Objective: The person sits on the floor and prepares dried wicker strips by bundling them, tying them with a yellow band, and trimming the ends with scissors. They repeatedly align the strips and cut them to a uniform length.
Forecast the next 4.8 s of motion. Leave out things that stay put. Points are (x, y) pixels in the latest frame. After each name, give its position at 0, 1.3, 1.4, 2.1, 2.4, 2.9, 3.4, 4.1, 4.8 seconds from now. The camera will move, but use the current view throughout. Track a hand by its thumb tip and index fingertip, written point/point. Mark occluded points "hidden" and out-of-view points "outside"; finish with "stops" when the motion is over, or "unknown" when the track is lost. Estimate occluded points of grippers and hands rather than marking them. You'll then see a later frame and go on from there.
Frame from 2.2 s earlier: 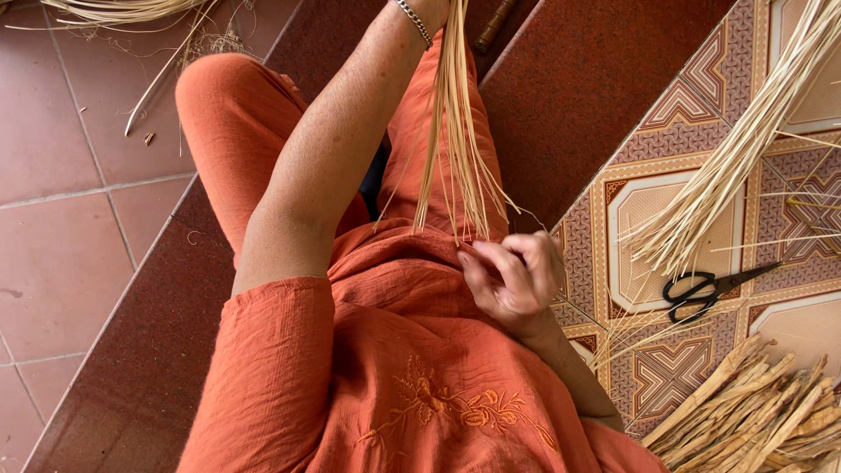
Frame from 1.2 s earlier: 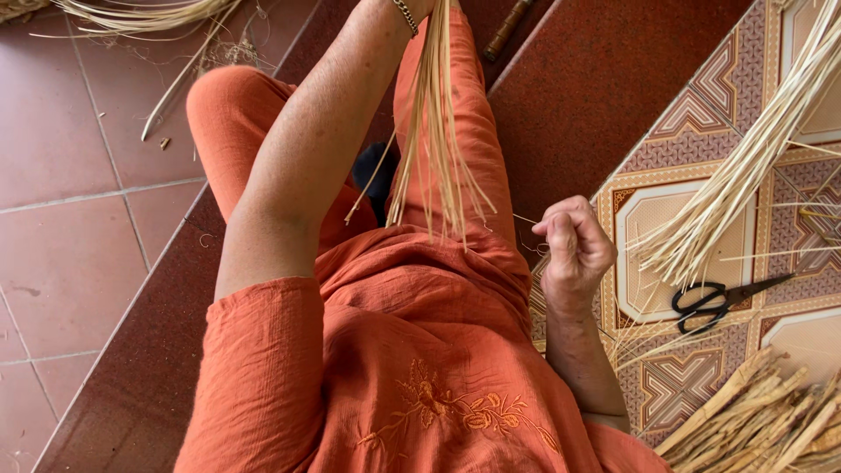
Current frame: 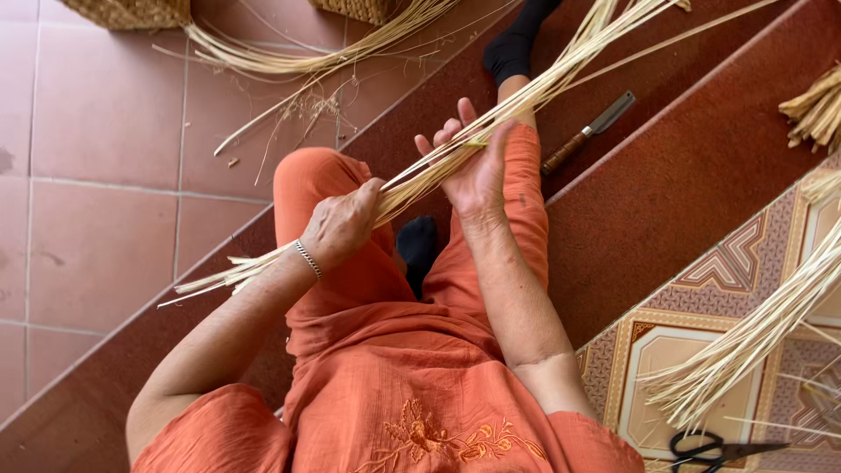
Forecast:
bundle of wicker strips with yellow band: (440, 160) (455, 155) (454, 162) (371, 225) (417, 208) (435, 196) (471, 195) (435, 181) (440, 146)
left hand: (375, 203)/(377, 188) (434, 174)/(417, 179) (423, 183)/(407, 191) (246, 289)/(241, 284) (273, 307)/(258, 239) (495, 192)/(482, 144) (478, 197)/(472, 214) (373, 206)/(373, 212) (357, 176)/(359, 174)
right hand: (515, 124)/(465, 106) (545, 75)/(520, 93) (536, 84)/(522, 98) (438, 161)/(409, 181) (421, 177)/(397, 216) (366, 202)/(362, 207) (334, 231)/(337, 227) (638, 433)/(631, 427) outside

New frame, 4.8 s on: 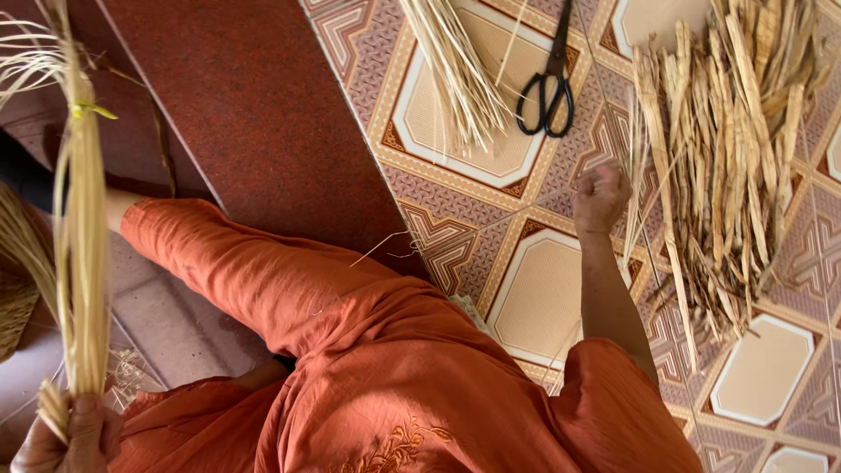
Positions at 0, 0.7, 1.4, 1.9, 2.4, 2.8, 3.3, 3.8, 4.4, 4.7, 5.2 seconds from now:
bundle of wicker strips with yellow band: (87, 289) (118, 326) (107, 345) (146, 348) (145, 349) (155, 345) (149, 346) (151, 343) (159, 346) (159, 345) (170, 341)
black-handled scissors: (553, 68) (550, 52) (122, 346) (56, 387) (74, 380) (63, 386) (93, 368) (104, 362) (113, 360) (110, 365) (119, 360)
left hand: (88, 397)/(102, 385) (114, 352)/(144, 346) (108, 358)/(124, 358) (152, 343)/(163, 350) (150, 346)/(166, 337) (157, 342)/(181, 339) (148, 344)/(178, 341) (151, 341)/(172, 341) (157, 341)/(177, 343) (157, 343)/(173, 337) (172, 338)/(185, 339)
right hand: (588, 171)/(589, 162) (559, 49)/(564, 52) (245, 270)/(258, 283) (171, 315)/(196, 306) (177, 310)/(203, 301) (171, 315)/(196, 306) (191, 312)/(217, 310) (201, 309)/(226, 307) (206, 303)/(235, 305) stops

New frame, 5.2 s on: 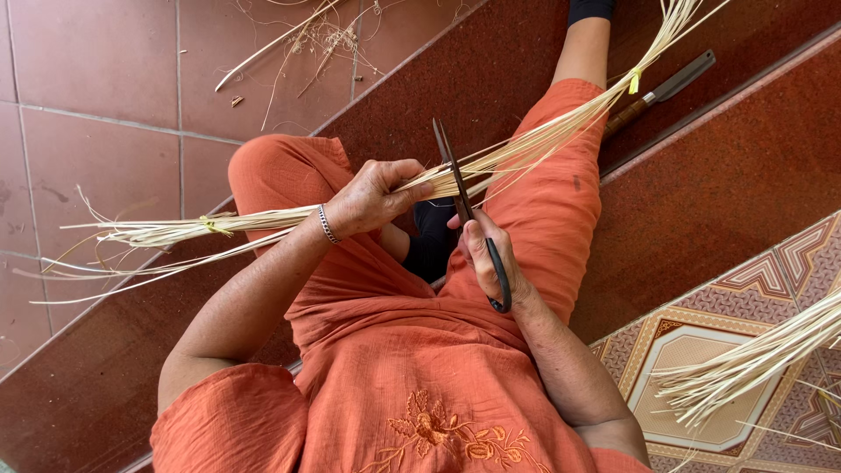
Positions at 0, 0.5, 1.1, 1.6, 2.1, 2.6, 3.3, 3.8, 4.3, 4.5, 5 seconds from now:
bundle of wicker strips with yellow band: (423, 181) (284, 217) (282, 249) (285, 244) (316, 239) (322, 242) (357, 121) (368, 130) (372, 134) (366, 119) (371, 128)
black-handled scissors: (468, 217) (481, 215) (504, 158) (510, 146) (504, 145) (513, 144) (444, 224) (449, 234) (448, 236) (499, 205) (667, 250)
left hand: (431, 188)/(423, 192) (428, 173)/(424, 180) (431, 172)/(425, 183) (430, 174)/(430, 180) (425, 160)/(421, 168) (418, 175)/(425, 165) (372, 123)/(366, 109) (380, 138)/(372, 119) (384, 138)/(374, 128) (380, 128)/(371, 113) (393, 138)/(379, 140)
right hand: (472, 220)/(453, 227) (494, 228)/(458, 221) (450, 189)/(469, 152) (452, 177)/(477, 136) (446, 178)/(467, 137) (458, 176)/(475, 131) (474, 225)/(422, 219) (488, 232)/(427, 248) (468, 239)/(435, 251) (533, 211)/(469, 217) (632, 253)/(679, 252)

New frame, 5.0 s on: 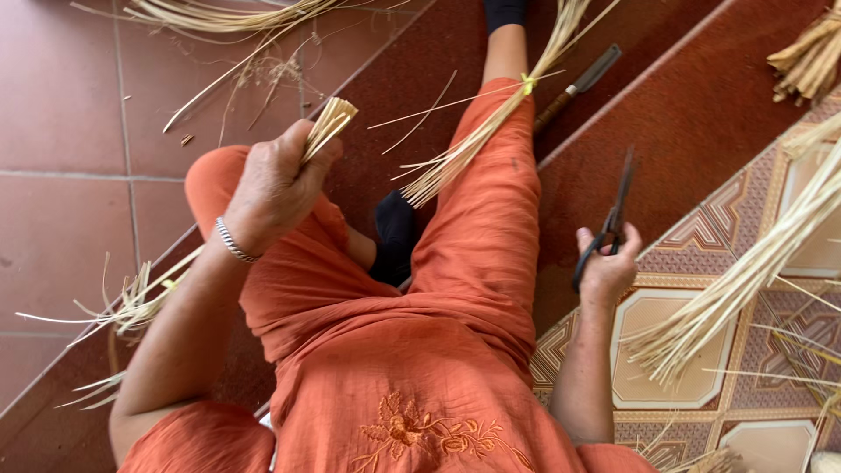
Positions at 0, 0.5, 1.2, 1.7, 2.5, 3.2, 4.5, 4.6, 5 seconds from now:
bundle of wicker strips with yellow band: (315, 138) (257, 160) (408, 138) (469, 129) (529, 150) (525, 184) (540, 180) stops
black-handled scissors: (611, 226) (578, 228) (574, 238) stops
left hand: (337, 145)/(325, 149) (383, 28)/outside outside (379, 215)/(390, 174) (387, 268)/(393, 259) (369, 255)/(378, 277) (359, 162)/(375, 163) (363, 143)/(377, 140) (414, 265)/(409, 260)
right hand: (583, 234)/(622, 226) (565, 254)/(588, 236) (328, 159)/(313, 157) (610, 45)/(569, 73) (660, 62)/(622, 79) (602, 125)/(586, 122) (529, 185)/(508, 182) stops

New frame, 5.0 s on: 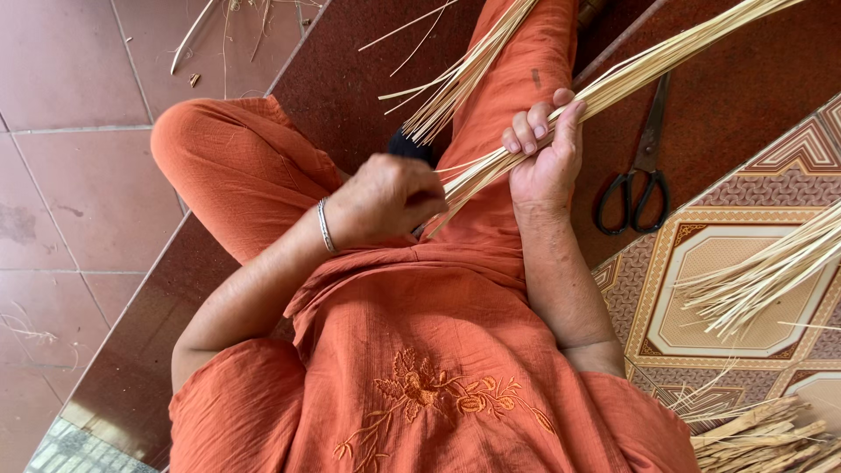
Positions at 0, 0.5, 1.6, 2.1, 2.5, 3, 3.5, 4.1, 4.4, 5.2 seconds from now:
bundle of wicker strips with yellow band: (602, 92) (595, 94) (629, 76) (635, 73) (635, 71) (639, 70) (638, 67) (633, 69) stops
shorter bundle of wicker strips with yellow band: (476, 66) (476, 66) (476, 66) (476, 66) (476, 66) (489, 24) (473, 23) (476, 24) (476, 24) (463, 36)
left hand: (438, 208)/(431, 202) (429, 217)/(426, 218) (475, 107)/(452, 87) (439, 44)/(437, 48) (439, 59)/(442, 60) (418, 18)/(421, 19) (399, 45)/(403, 44) (434, 58)/(435, 54) (447, 62)/(441, 34) (448, 78)/(450, 82)
right hand: (588, 102)/(557, 97) (585, 101)/(552, 94) (575, 115)/(544, 108) (576, 111)/(541, 104) stops

